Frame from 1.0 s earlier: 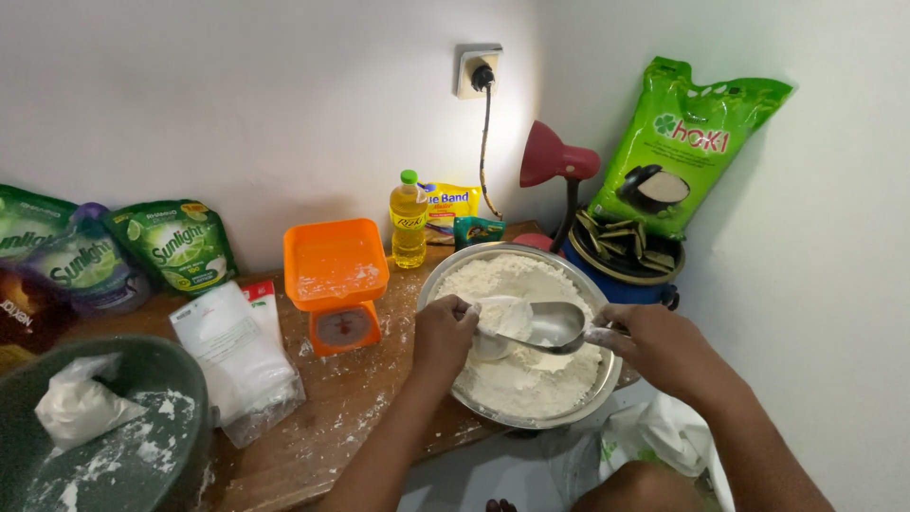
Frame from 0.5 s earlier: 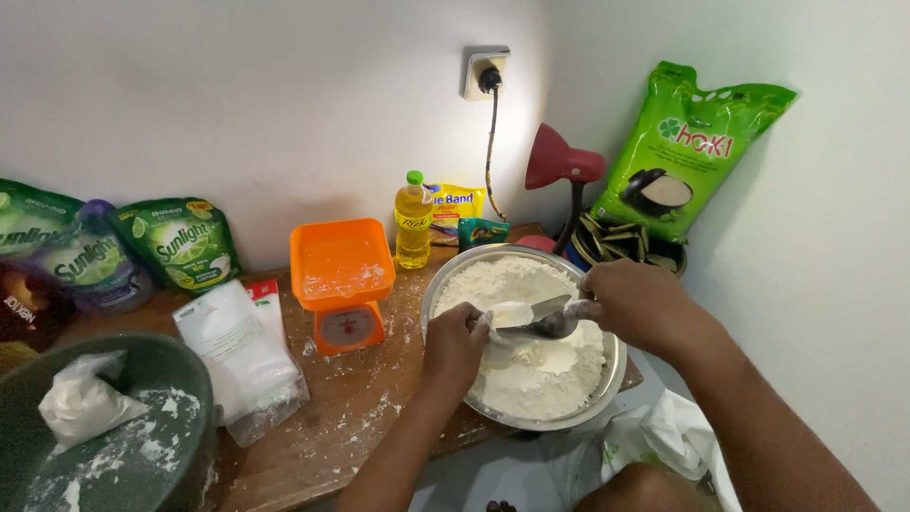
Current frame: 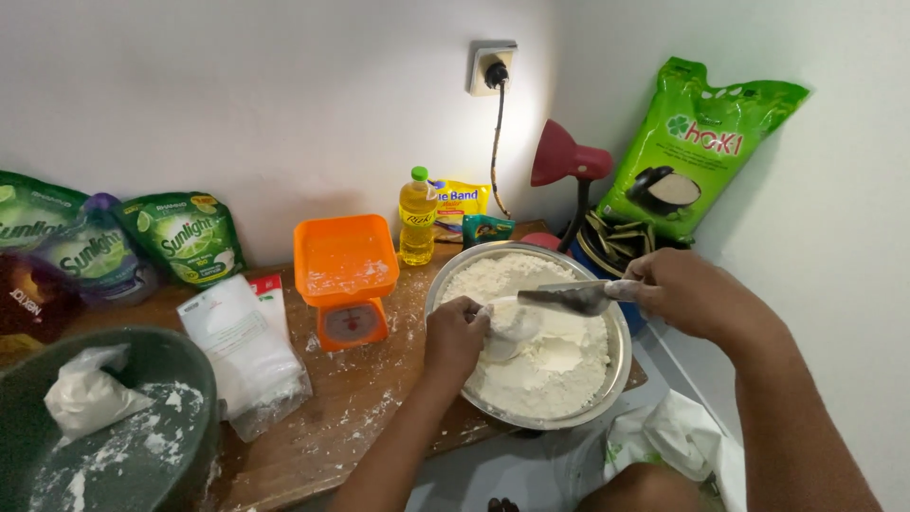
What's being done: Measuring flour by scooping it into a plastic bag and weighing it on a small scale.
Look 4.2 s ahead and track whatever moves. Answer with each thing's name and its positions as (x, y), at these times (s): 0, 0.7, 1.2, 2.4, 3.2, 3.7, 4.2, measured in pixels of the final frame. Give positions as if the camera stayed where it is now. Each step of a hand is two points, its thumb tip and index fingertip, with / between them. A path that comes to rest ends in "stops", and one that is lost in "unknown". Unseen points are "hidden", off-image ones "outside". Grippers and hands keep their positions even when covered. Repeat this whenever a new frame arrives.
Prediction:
metal flour scoop: (574, 296) (564, 310) (615, 323) stops
small clear plastic bag of flour: (508, 331) (506, 328) (503, 326) (505, 323) (515, 315) (439, 248) (343, 239)
left hand: (490, 307)/(489, 323) (478, 312)/(477, 314) (489, 318)/(478, 309) (489, 308)/(484, 314) (495, 300)/(488, 307) (407, 233)/(402, 233) (313, 229)/(312, 229)
right hand: (607, 286)/(652, 310) (576, 305)/(574, 297) (535, 311)/(531, 308) (533, 309)/(538, 315) (541, 298)/(548, 304) (474, 214)/(478, 214) (373, 209)/(372, 206)

